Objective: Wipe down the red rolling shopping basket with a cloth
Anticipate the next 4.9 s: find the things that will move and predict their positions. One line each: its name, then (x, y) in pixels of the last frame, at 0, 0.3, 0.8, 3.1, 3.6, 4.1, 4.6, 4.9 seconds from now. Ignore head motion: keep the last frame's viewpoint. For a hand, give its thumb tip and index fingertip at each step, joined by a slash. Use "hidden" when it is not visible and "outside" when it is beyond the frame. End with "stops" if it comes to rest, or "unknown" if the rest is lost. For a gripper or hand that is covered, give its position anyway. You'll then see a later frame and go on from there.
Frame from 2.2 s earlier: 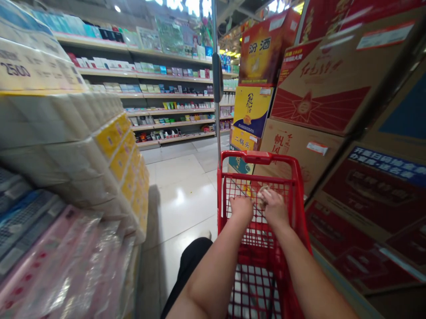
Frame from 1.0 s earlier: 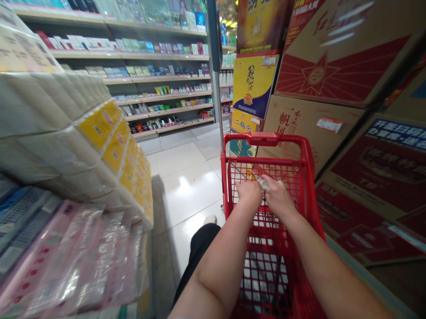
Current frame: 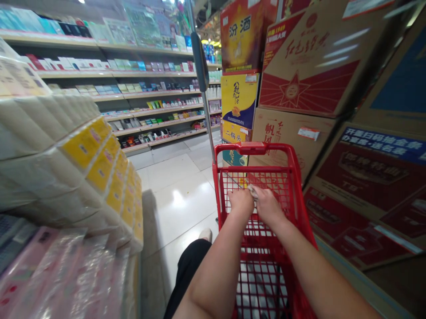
red rolling shopping basket: (260, 237) (259, 237) (257, 236) (254, 220) (254, 220) (246, 196) (239, 177) (229, 174)
small whitish cloth: (253, 191) (255, 195) (269, 190) (259, 197) (259, 199) (250, 184) (243, 172) (239, 150)
right hand: (265, 196)/(256, 184) (264, 197)/(258, 193) (269, 196)/(265, 192) (266, 203)/(261, 197) (266, 203)/(261, 198) unknown

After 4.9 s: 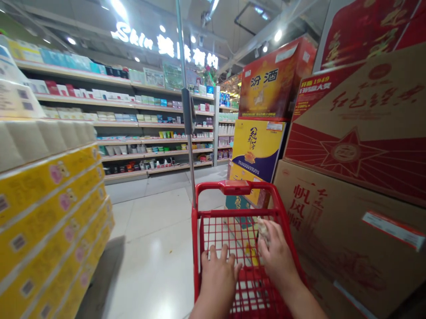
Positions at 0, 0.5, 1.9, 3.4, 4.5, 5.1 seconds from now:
red rolling shopping basket: (243, 279) (232, 266) hidden hidden outside outside
small whitish cloth: (262, 229) (235, 230) outside outside outside outside
left hand: (239, 262)/(235, 257) (226, 248)/(225, 245) outside outside outside outside
right hand: (262, 240)/(257, 223) (248, 243)/(233, 225) outside outside outside outside

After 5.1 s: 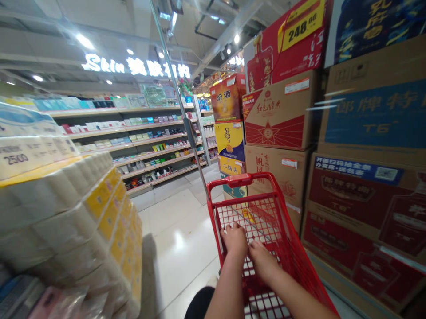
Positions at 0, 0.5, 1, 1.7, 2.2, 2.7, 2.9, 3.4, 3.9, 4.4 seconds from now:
red rolling shopping basket: (256, 261) (261, 271) stops
small whitish cloth: (252, 249) (259, 232) (257, 231) (253, 229) (264, 220) (256, 226) (259, 223) (264, 223) (260, 228) (266, 223)
right hand: (260, 249)/(250, 251) (261, 242)/(254, 240) (258, 250)/(254, 228) (264, 235)/(253, 220) (267, 230)/(260, 217) (265, 232)/(254, 222) (267, 231)/(257, 220) (271, 231)/(261, 220) (268, 236)/(258, 229) (269, 233)/(260, 225)

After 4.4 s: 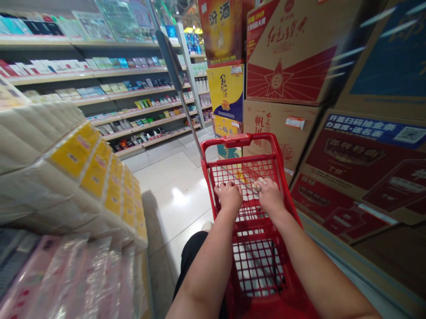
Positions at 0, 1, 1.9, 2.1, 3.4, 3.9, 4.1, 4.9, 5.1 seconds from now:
red rolling shopping basket: (250, 222) (251, 223) (251, 230) (253, 234) (260, 253) (258, 236) (259, 234) (261, 227) (255, 227)
small whitish cloth: (258, 185) (255, 170) (241, 174) (257, 187) (268, 236) (262, 220) (258, 220) (260, 216) (250, 223)
left hand: (240, 187)/(239, 191) (240, 186)/(240, 191) (238, 190)/(237, 194) (237, 189)/(236, 192) (244, 262)/(254, 236) (242, 240)/(247, 218) (241, 236)/(248, 215) (243, 231)/(248, 211) (236, 231)/(241, 211)
right hand: (259, 194)/(251, 186) (257, 178)/(251, 170) (245, 179)/(239, 177) (259, 196)/(248, 194) (273, 262)/(261, 240) (269, 231)/(257, 218) (264, 232)/(253, 222) (270, 228)/(259, 216) (254, 234)/(246, 221)

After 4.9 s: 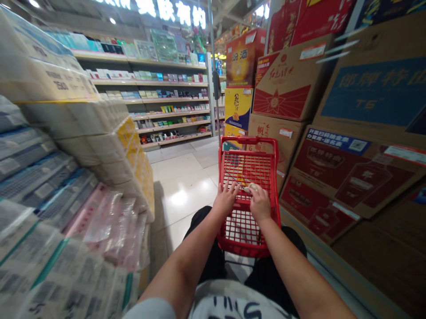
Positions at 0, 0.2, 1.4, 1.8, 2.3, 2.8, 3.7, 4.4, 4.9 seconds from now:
red rolling shopping basket: (248, 198) (244, 198) (237, 197) (244, 194) stops
small whitish cloth: (248, 189) (240, 191) (241, 191) (247, 194) (254, 191) (245, 191) (238, 195) (238, 178) (247, 181)
left hand: (234, 199)/(240, 186) (230, 199)/(235, 186) (227, 199)/(230, 187) (232, 200)/(237, 185) stops
right hand: (253, 197)/(247, 189) (241, 198)/(237, 189) (245, 198)/(239, 188) (249, 201)/(243, 192) (257, 199)/(252, 189) (246, 202)/(238, 196) (243, 200)/(239, 192) (242, 182)/(238, 175) (246, 184)/(242, 177)

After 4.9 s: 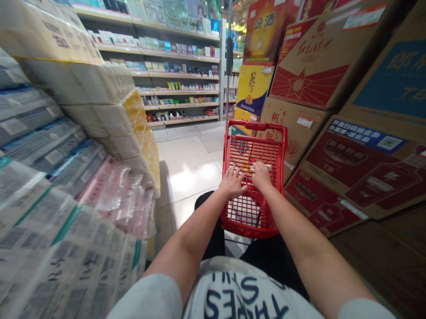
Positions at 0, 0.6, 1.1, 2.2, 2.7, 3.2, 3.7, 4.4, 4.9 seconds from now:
small whitish cloth: (256, 168) (255, 169) (260, 169) (255, 176) (273, 174) (265, 172) (258, 175) (252, 180) (254, 179)
left hand: (248, 187)/(246, 174) (243, 180)/(243, 174) stops
right hand: (255, 171)/(251, 163) (253, 177)/(246, 170) (259, 175)/(260, 164) (262, 183)/(254, 176) (269, 182)/(262, 176) (264, 183)/(257, 178) (259, 183)/(254, 175) (255, 188)/(253, 172) (256, 191)/(250, 179)

